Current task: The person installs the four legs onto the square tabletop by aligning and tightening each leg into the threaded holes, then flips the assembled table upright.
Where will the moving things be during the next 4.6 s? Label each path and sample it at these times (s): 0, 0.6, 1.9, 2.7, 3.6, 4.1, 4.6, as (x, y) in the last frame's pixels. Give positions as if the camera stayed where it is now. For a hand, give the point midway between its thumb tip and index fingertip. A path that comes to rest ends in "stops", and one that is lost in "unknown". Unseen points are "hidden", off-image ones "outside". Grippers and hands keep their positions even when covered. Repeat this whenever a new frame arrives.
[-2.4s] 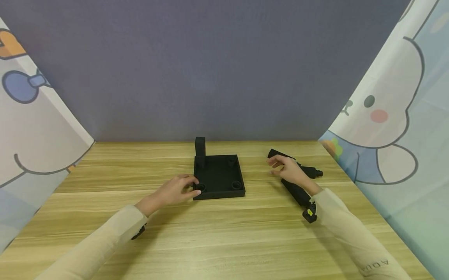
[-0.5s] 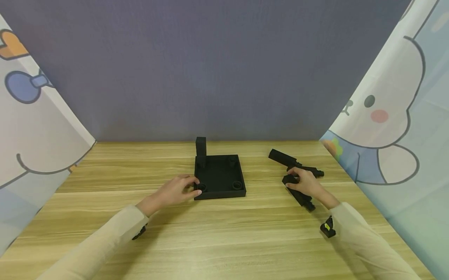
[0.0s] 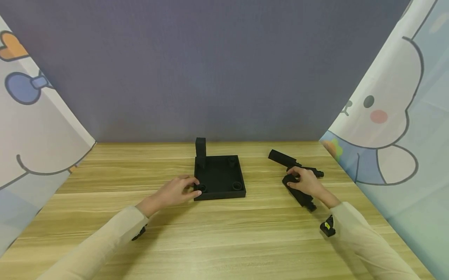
black square table leg: (299, 193) (301, 190) (285, 168) (270, 160) (256, 148) (248, 142) (240, 143)
right hand: (290, 181) (294, 176) (285, 155) (271, 150) (257, 139) (249, 133) (240, 132)

